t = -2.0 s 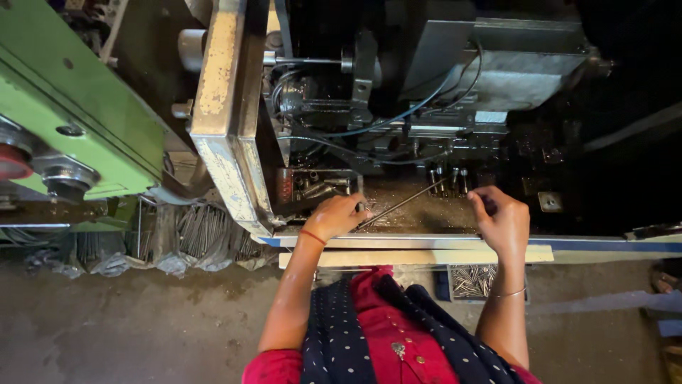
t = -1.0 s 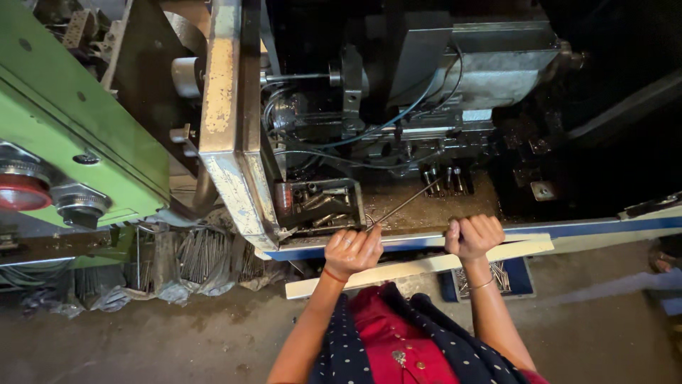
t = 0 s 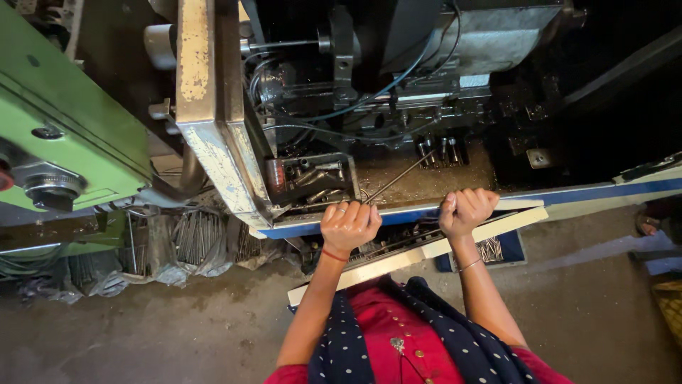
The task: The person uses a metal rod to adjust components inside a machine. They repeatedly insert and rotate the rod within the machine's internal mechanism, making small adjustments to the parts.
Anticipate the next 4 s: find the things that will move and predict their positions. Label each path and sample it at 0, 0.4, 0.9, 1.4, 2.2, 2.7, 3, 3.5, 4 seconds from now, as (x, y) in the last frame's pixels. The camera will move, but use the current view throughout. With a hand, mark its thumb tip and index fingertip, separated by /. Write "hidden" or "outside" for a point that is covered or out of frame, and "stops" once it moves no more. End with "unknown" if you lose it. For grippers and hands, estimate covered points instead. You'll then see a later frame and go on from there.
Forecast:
right hand: (449, 191)/(453, 205) (446, 188)/(452, 206) (446, 189)/(453, 208) (446, 188)/(452, 206) (447, 192)/(444, 192) (448, 193)/(447, 194) stops

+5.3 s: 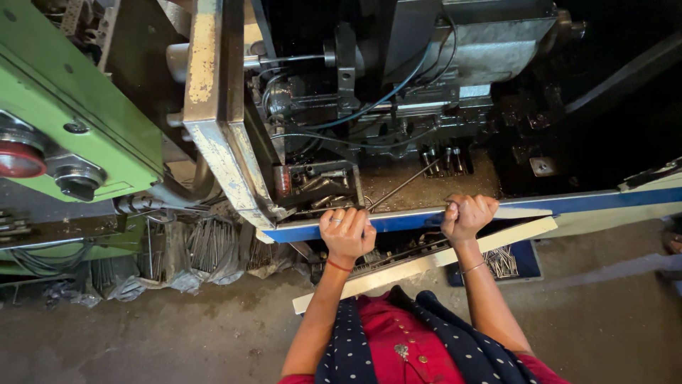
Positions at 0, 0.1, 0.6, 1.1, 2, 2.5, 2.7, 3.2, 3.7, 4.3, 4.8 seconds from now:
left hand: (368, 220)/(363, 218) (368, 220)/(363, 218) (368, 219)/(364, 216) (370, 218)/(363, 220) (370, 218)/(364, 220) (369, 219)/(364, 221) (369, 218)/(362, 223) (369, 219)/(363, 222) (369, 216)/(363, 219) (371, 206)/(364, 212) (375, 202)/(366, 207)
right hand: (452, 202)/(451, 202) (451, 202)/(452, 202) (452, 202)/(453, 203) (452, 200)/(451, 200) (451, 201)/(450, 202) (453, 202)/(452, 203) (451, 200)/(452, 203) (451, 199)/(449, 201) (442, 192)/(441, 191) (401, 184)/(396, 178) (400, 185)/(393, 179)

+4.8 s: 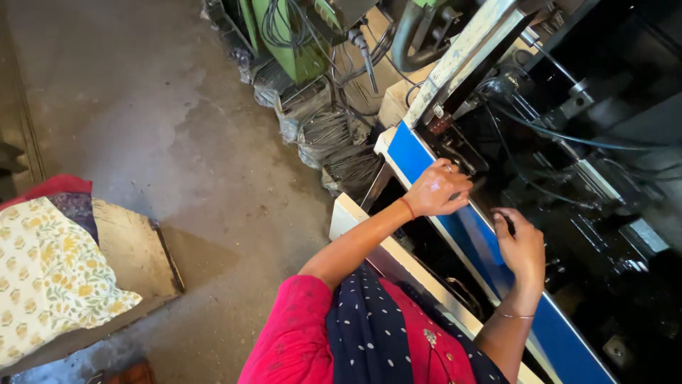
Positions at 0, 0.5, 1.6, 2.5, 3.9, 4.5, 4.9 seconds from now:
left hand: (467, 202)/(457, 197) (481, 196)/(471, 197) (485, 208)/(475, 207) (478, 211)/(472, 205) (472, 217)/(470, 209) (473, 217)/(469, 208) (475, 215)/(474, 206)
right hand: (497, 215)/(496, 208) (513, 222)/(518, 217) (532, 265)/(549, 257) stops

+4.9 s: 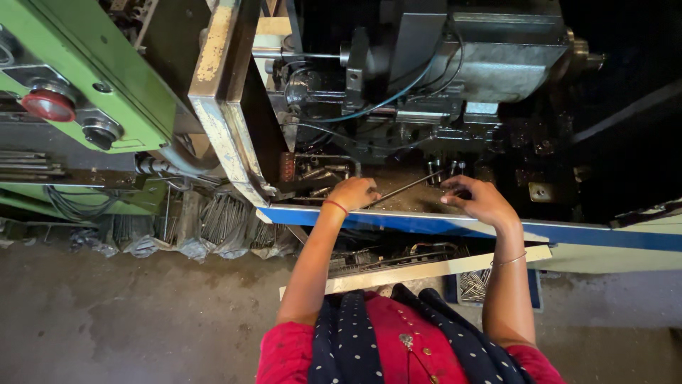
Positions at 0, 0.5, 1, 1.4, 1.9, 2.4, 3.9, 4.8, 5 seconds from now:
long thin metal rod: (404, 189) (404, 189) (404, 189) (404, 189) (416, 183) (414, 184) (421, 180) (422, 180) (418, 183)
left hand: (380, 197)/(374, 189) (381, 197)/(374, 191) (380, 195)/(372, 184) (378, 196)/(377, 176) (405, 191)/(404, 188) (416, 198)/(402, 196) (415, 194)/(407, 193) stops
right hand: (442, 200)/(444, 184) (443, 199)/(446, 183) (443, 198)/(446, 182) (447, 201)/(446, 185) (443, 199)/(450, 182) (417, 196)/(415, 187) stops

